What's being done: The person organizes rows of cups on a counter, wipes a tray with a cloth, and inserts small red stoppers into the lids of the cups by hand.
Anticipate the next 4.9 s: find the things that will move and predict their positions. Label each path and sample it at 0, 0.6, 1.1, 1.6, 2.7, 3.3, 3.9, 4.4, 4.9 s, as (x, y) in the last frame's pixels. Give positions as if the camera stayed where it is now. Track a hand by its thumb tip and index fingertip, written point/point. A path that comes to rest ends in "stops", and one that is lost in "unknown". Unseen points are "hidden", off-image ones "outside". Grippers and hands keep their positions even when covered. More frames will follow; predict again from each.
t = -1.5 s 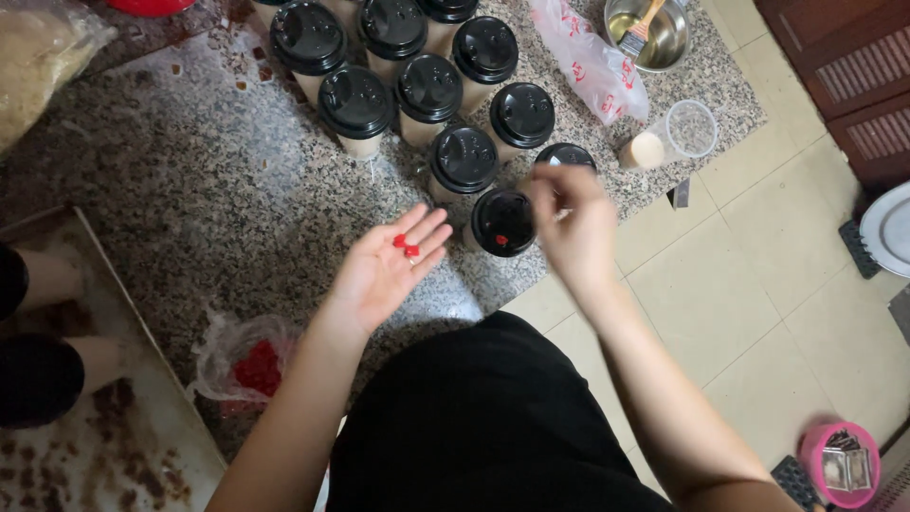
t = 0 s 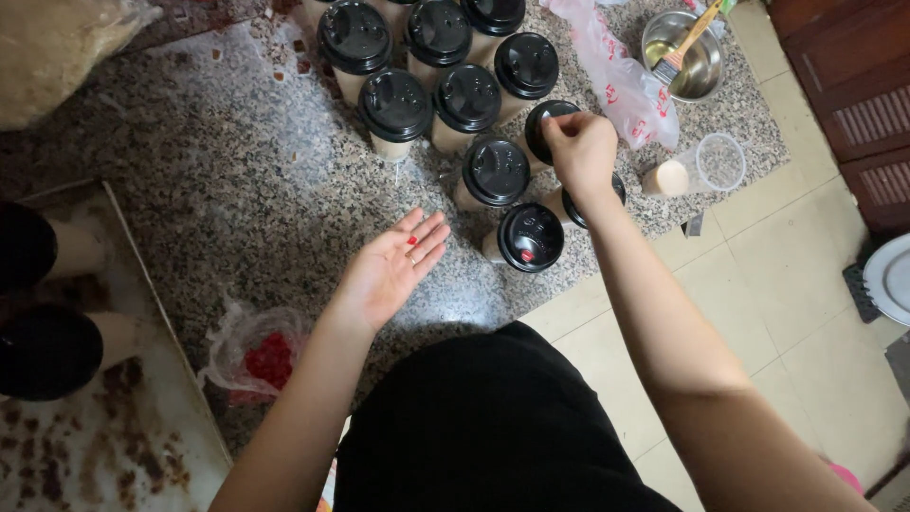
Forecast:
small red stopper: (412, 240) hidden hidden (478, 155) (482, 160) (496, 134) (492, 129) (501, 122) (485, 112)
left hand: (406, 230)/(423, 213) (413, 231)/(425, 214) (430, 225)/(445, 203) (407, 231)/(424, 211) (447, 252)/(451, 230) (482, 141)/(473, 142) (473, 137)/(464, 140) (482, 132)/(470, 126) (464, 114)/(451, 116)
right hand: (546, 121)/(551, 130) (548, 133)/(554, 124) (443, 244)/(440, 225) (489, 161)/(485, 153) (543, 158)/(537, 125) (636, 160)/(629, 151) (641, 168)/(636, 159) (643, 174)/(637, 166) (638, 176)/(631, 167)

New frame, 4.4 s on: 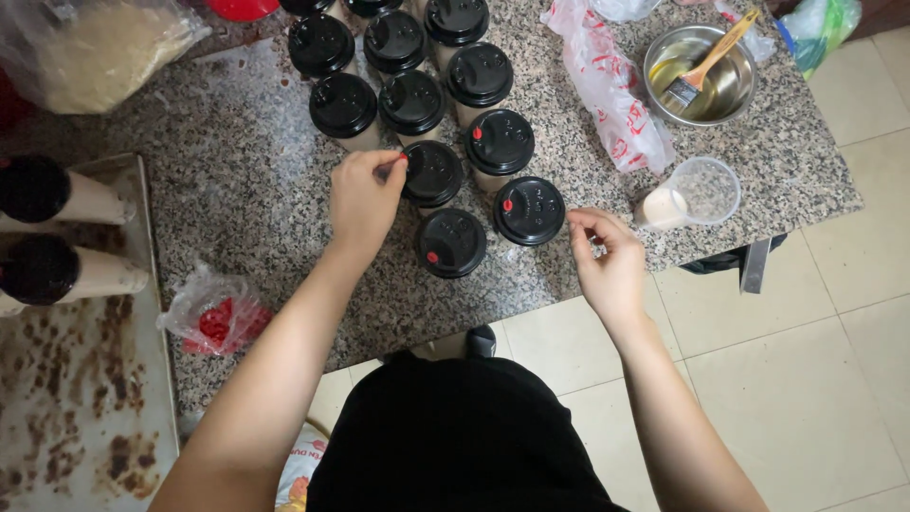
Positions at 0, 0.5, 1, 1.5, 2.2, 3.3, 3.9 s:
small red stopper: (402, 158) (392, 146) (395, 110) hidden hidden hidden (395, 85)
left hand: (403, 163)/(396, 155) (389, 143)/(382, 143) (391, 105)/(384, 108) (388, 104)/(377, 106) (388, 103)/(379, 104) (385, 101)/(381, 106) (386, 90)/(385, 89)
right hand: (575, 227)/(571, 217) (570, 228)/(565, 217) (552, 213)/(547, 200) (559, 214)/(555, 202) (561, 209)/(557, 199) (564, 220)/(559, 209) (577, 223)/(572, 212)

